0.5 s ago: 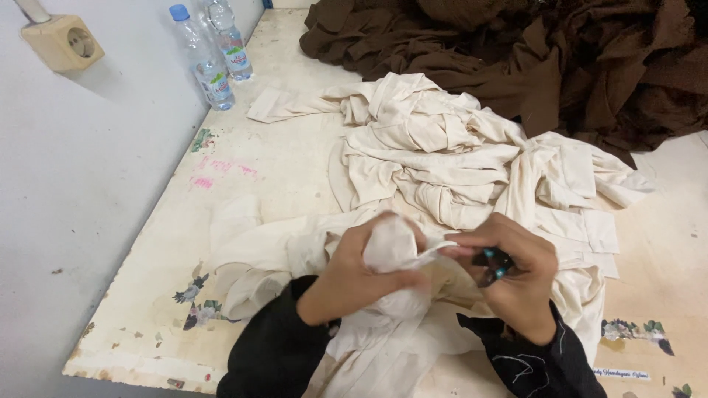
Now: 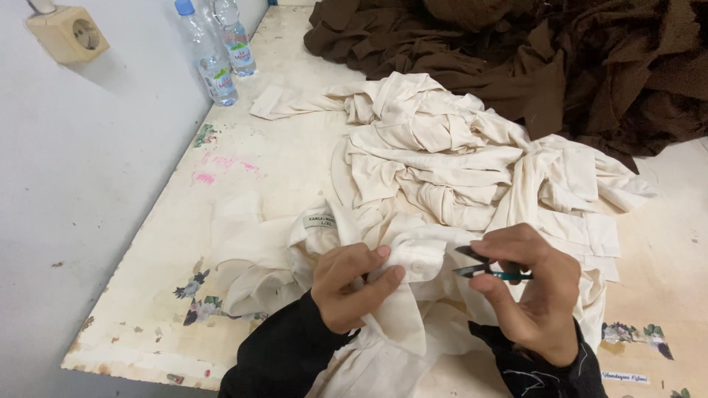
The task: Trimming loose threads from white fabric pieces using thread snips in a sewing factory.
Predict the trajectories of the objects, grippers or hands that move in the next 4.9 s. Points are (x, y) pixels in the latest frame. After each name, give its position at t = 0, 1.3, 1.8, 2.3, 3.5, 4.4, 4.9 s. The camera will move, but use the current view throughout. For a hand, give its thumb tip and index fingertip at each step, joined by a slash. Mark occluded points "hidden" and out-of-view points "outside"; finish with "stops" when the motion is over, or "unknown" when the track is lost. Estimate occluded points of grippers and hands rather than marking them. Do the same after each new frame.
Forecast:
white garment with size label: (398, 293) (402, 286) (400, 287) (402, 287) (419, 266) (412, 277) (400, 290)
black and teal thread snips: (496, 266) (524, 271) (487, 284) (516, 239) (586, 186) (554, 189) (461, 250)
left hand: (394, 263)/(399, 269) (410, 225)/(416, 238) (410, 228)/(414, 244) (407, 224)/(405, 249) (396, 229)/(363, 236) (390, 247)/(397, 260) (384, 255)/(403, 261)
right hand: (477, 276)/(483, 247) (489, 256)/(482, 266) (440, 257)/(439, 249) (478, 232)/(485, 225) (550, 166)/(547, 189) (529, 176)/(558, 147) (442, 268)/(451, 245)

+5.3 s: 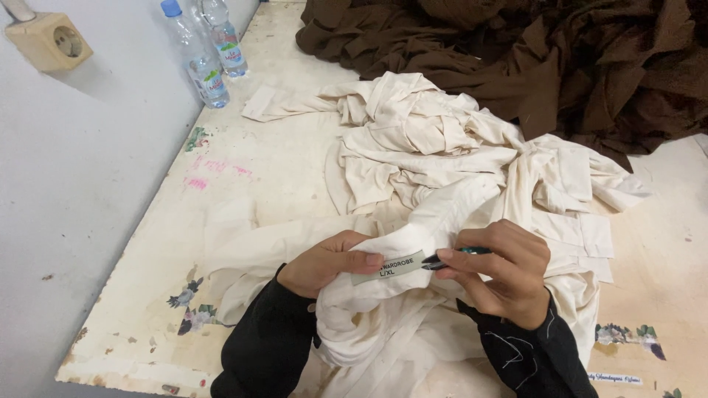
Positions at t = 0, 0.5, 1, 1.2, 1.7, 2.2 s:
white garment with size label: (396, 296) (392, 287) (357, 292) (346, 272) (354, 286) (350, 320)
black and teal thread snips: (451, 258) (454, 237) (447, 266) (406, 278) (388, 273) (428, 272)
left hand: (382, 259)/(397, 270) (383, 240)/(401, 252) (375, 242)/(394, 211) (307, 210)/(298, 143) (306, 179)/(268, 141) (388, 286)/(387, 235)
right hand: (437, 268)/(445, 255) (452, 243)/(458, 231) (417, 266)/(424, 240) (390, 293)/(386, 218) (365, 251)/(373, 230) (384, 266)/(384, 251)

